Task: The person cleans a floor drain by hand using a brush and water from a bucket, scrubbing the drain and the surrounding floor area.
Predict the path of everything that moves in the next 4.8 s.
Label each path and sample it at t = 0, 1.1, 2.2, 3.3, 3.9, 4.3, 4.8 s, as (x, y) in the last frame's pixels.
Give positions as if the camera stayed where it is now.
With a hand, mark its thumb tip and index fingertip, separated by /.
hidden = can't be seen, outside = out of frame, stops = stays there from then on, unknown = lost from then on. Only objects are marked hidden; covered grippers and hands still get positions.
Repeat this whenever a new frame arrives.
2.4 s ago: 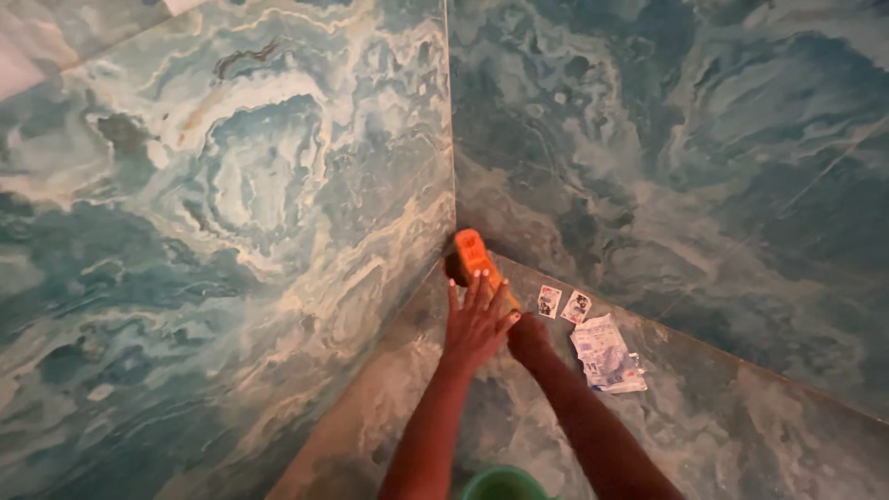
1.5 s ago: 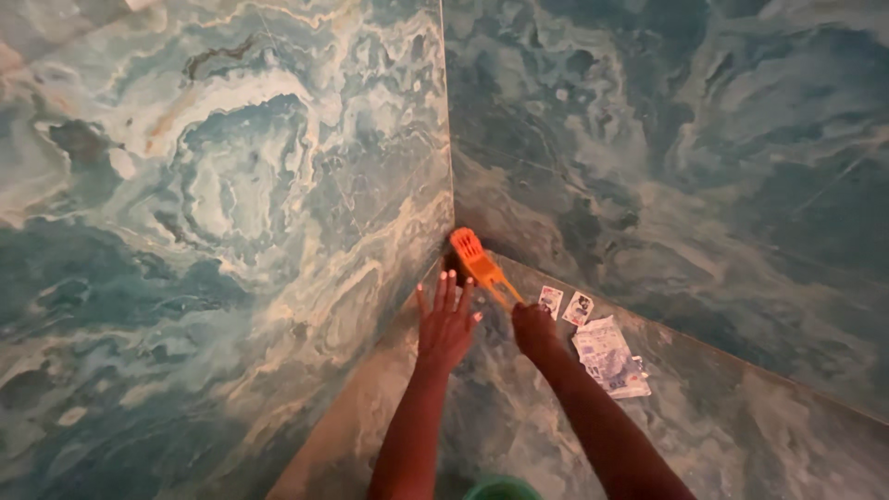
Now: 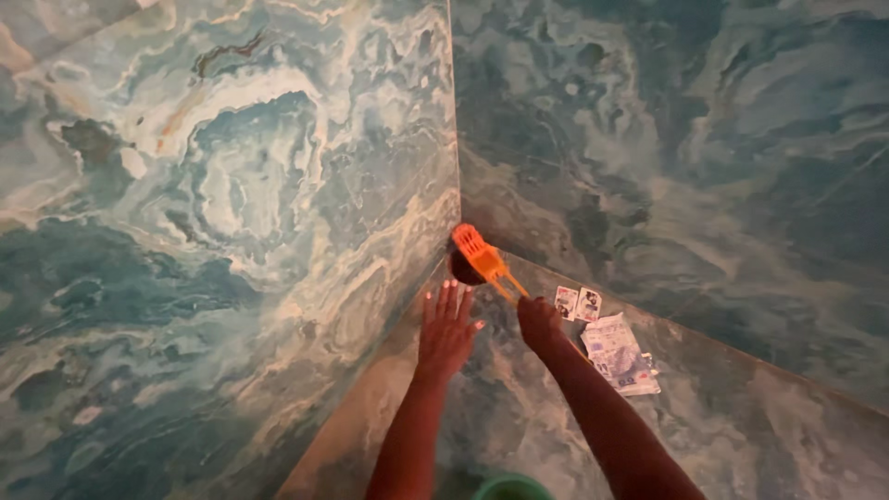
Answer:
orange long-handled scrub brush: (503, 279) (575, 325) (536, 317) (491, 361) (549, 313) (473, 307) (536, 296)
left hand: (481, 322)/(468, 288) (517, 336)/(503, 297) (464, 332)/(445, 299) (505, 346)/(486, 302) (489, 344)/(467, 303) (481, 339)/(462, 302) (471, 340)/(453, 303)
right hand: (527, 315)/(529, 309) (588, 378)/(594, 363) (550, 366)/(555, 345) (515, 405)/(503, 373) (569, 364)/(569, 325) (485, 349)/(499, 319) (552, 338)/(558, 307)

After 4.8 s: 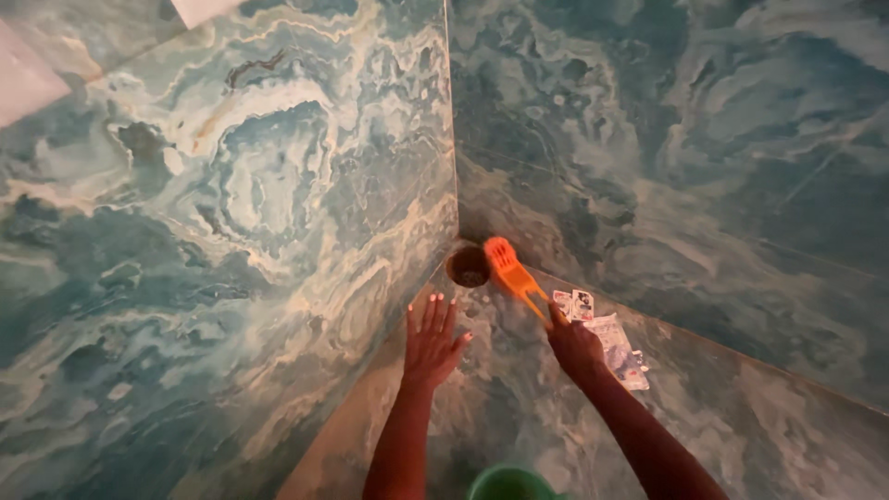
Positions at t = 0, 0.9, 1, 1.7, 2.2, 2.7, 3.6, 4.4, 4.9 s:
orange long-handled scrub brush: (531, 294) (509, 307) (516, 301) (487, 291) (509, 283) (488, 293) (520, 327) (499, 278) (513, 297)
left hand: (469, 336)/(452, 301) (465, 338)/(445, 305) (464, 338)/(445, 306) (459, 340)/(438, 310) (459, 342)/(438, 311) (463, 340)/(443, 310) (471, 343)/(452, 308) (464, 348)/(444, 317) (466, 349)/(445, 317)
right hand: (546, 334)/(552, 304) (546, 342)/(532, 306) (553, 337)/(538, 301) (516, 328)/(508, 295) (537, 315)/(529, 283) (512, 330)/(506, 293) (565, 369)/(546, 327) (522, 315)/(516, 280) (552, 334)/(537, 301)

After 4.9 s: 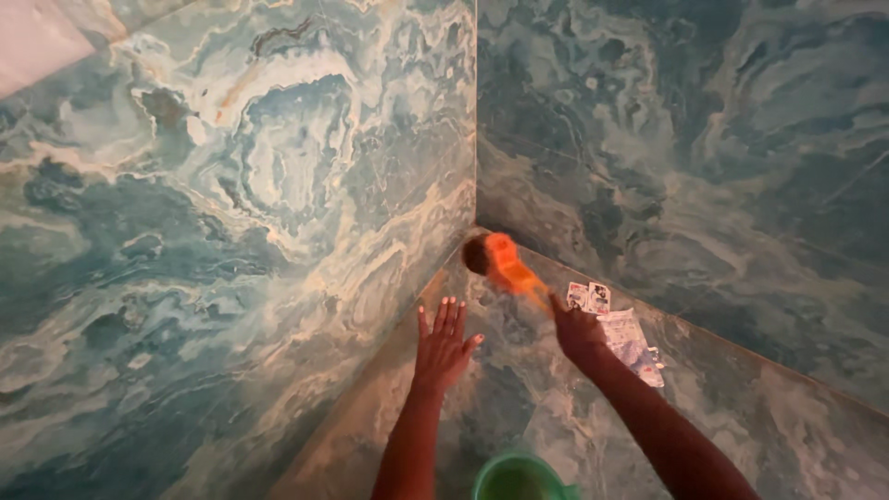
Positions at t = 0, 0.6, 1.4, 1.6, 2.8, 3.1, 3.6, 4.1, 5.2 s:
orange long-handled scrub brush: (531, 287) (508, 278) (525, 268) (511, 275) (514, 265) (504, 287) (533, 272) (513, 277) (512, 271)
right hand: (568, 327)/(555, 292) (534, 310)/(528, 281) (548, 301)/(542, 270) (531, 311)/(529, 276) (527, 303)/(532, 271) (538, 327)/(529, 290) (562, 300)/(549, 268) (534, 317)/(529, 279) (535, 308)/(531, 272)

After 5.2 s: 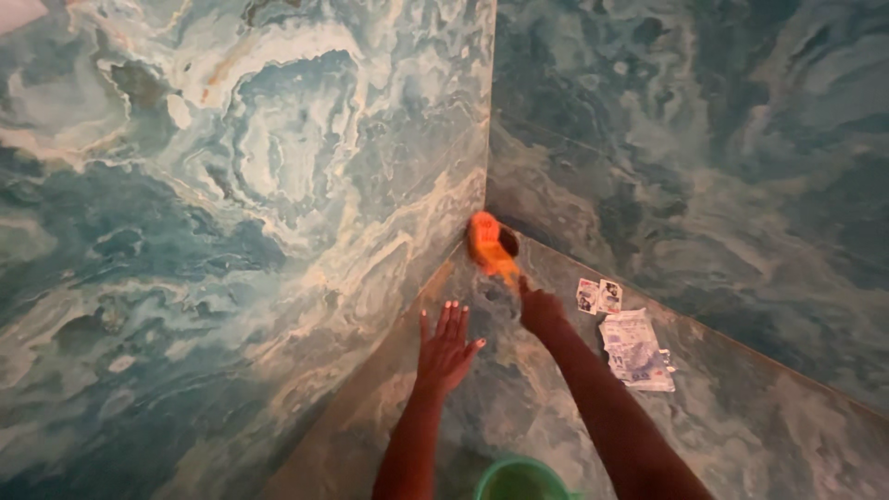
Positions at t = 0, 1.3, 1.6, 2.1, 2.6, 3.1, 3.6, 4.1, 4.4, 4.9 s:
orange long-handled scrub brush: (507, 271) (616, 313) (574, 287) (576, 306) (548, 290) (567, 318) (530, 315) (530, 304) (517, 277) (494, 290)
left hand: (482, 341)/(463, 307) (624, 489)/(629, 428) (634, 498)/(640, 437) (628, 484)/(634, 425) (571, 319)/(547, 268) (546, 290)/(536, 240) (502, 317)/(500, 262) (502, 298)/(496, 248) (483, 281)/(485, 241) (458, 285)/(454, 243)
right hand: (529, 310)/(526, 273) (656, 361)/(639, 315) (603, 322)/(592, 286) (598, 348)/(595, 309) (549, 332)/(556, 296) (601, 352)/(585, 312) (557, 352)/(552, 312) (560, 343)/(546, 302) (540, 314)/(533, 277) (517, 329)/(514, 289)

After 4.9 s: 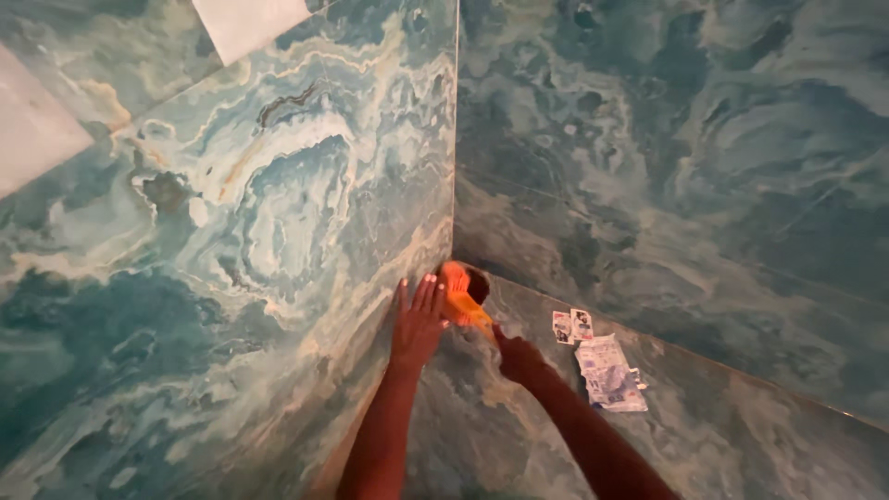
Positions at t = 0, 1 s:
left hand: (448, 323)/(440, 283) (426, 317)/(430, 288)

